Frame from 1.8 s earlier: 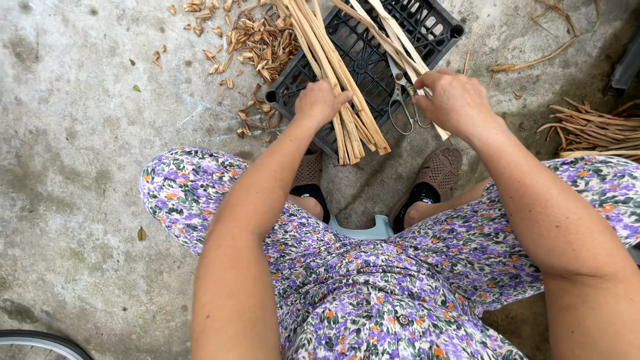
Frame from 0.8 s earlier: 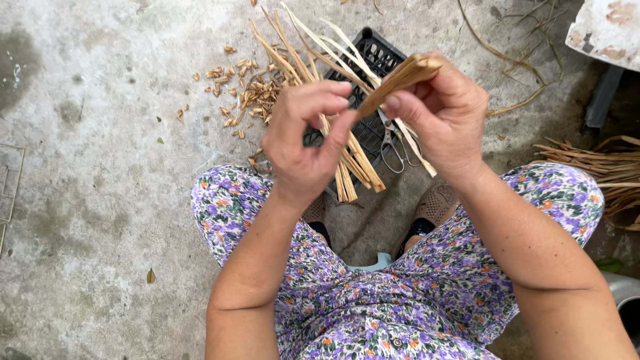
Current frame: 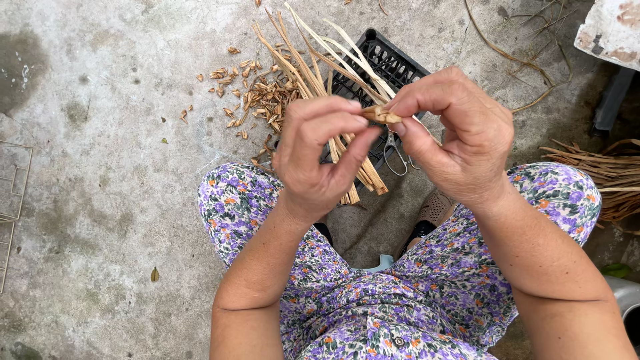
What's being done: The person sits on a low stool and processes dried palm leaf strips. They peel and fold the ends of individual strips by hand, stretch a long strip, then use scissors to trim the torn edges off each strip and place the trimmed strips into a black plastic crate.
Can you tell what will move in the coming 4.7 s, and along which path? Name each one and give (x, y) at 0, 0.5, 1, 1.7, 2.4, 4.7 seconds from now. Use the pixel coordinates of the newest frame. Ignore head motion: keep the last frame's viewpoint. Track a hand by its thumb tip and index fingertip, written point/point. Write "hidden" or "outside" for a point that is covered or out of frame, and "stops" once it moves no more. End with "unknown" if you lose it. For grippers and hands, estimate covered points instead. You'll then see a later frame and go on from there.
dried tan palm stalk: (378, 114) (364, 115) (377, 122) (359, 121) (351, 60) (411, 54)
left hand: (381, 127)/(358, 117) (367, 132)/(356, 125) (376, 144)/(364, 137) (357, 125)/(346, 117) (177, 93)/(182, 86) (431, 101)/(433, 97)
right hand: (398, 116)/(403, 108) (386, 121)/(389, 115) (390, 108)/(392, 111) (372, 113)/(370, 104) (526, 15)/(504, 24) (520, 40)/(516, 34)

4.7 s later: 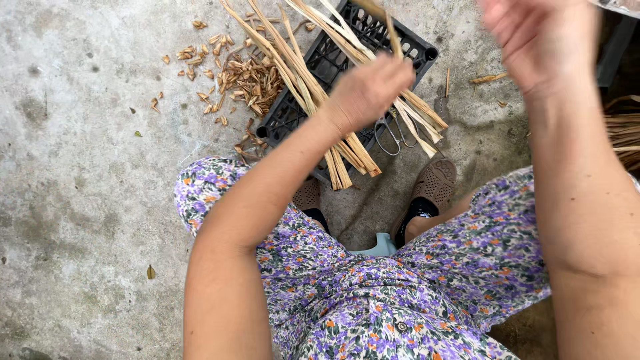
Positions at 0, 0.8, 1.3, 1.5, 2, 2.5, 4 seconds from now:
dried tan palm stalk: (388, 28) (388, 83) (387, 72) (387, 72) hidden hidden hidden
dried tan palm stalk: hidden (317, 100) (317, 96) (325, 101) (367, 58) (375, 66) (394, 85)
left hand: (410, 79)/(412, 74) (333, 132)/(341, 124) (335, 127)/(341, 122) (340, 110)/(342, 111) (332, 61)/(337, 48) (369, 80)/(358, 67) (399, 87)/(390, 70)
right hand: (500, 8)/(496, 2) (432, 129)/(421, 111) (408, 133)/(400, 115) (396, 129)/(389, 112) (393, 76)/(402, 32) (390, 78)/(405, 55) (430, 98)/(442, 61)

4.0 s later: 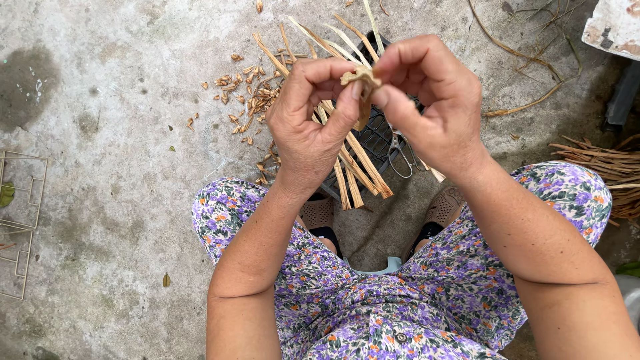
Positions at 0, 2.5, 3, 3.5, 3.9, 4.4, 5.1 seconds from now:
dried tan palm stalk: (362, 88) hidden (390, 71) (404, 117) (380, 152) hidden hidden
dried tan palm stalk: hidden (310, 116) (310, 116) (310, 116) (320, 175) (358, 178) (598, 313)

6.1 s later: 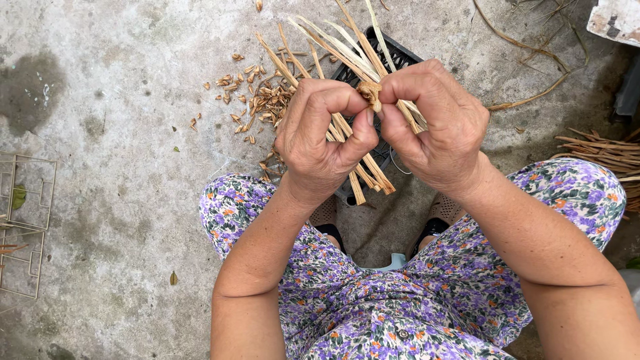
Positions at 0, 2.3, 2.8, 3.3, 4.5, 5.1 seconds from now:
dried tan palm stalk: (371, 95) (368, 109) (370, 97) (376, 70) (368, 62) (368, 62)
dried tan palm stalk: hidden (328, 115) (328, 115) (328, 115) (359, 124) (375, 94)
left hand: (370, 104)/(355, 103) (70, 138)/(73, 136) unknown

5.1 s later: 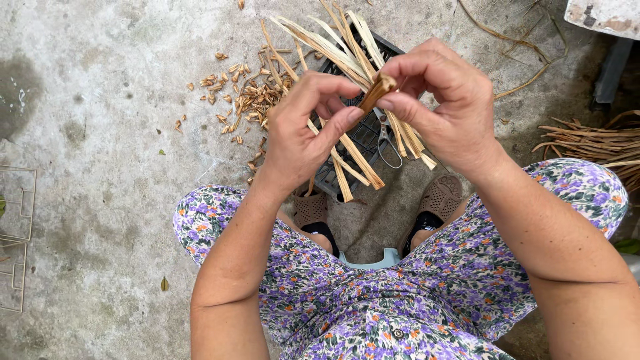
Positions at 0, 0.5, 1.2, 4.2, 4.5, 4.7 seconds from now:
dried tan palm stalk: (372, 96) (370, 92) (361, 97) hidden hidden (377, 71)
left hand: (360, 114)/(354, 94) (366, 103)/(355, 95) (357, 109)/(347, 105) unknown
right hand: (381, 101)/(388, 76) (379, 99)/(391, 80) (371, 100)/(378, 96) unknown

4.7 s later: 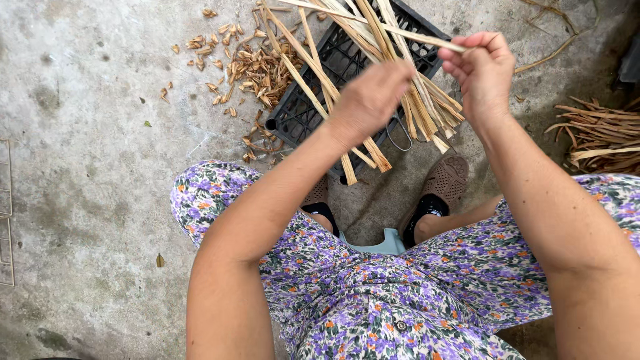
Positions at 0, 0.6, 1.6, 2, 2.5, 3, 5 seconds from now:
dried tan palm stalk: (385, 30) (394, 69) (366, 17) stops
dried tan palm stalk: (315, 100) (312, 101) (383, 85) (386, 77) (391, 96) (379, 93) (323, 28)
left hand: (417, 83)/(418, 72) (333, 131)/(341, 123) (365, 104)/(352, 91) (380, 94)/(365, 82) (377, 107)/(364, 104) (363, 95)/(353, 86) outside
right hand: (467, 54)/(467, 44) (433, 104)/(435, 99) (393, 90)/(400, 55) (392, 88)/(403, 78) (389, 87)/(396, 83) (383, 102)/(390, 74) unknown

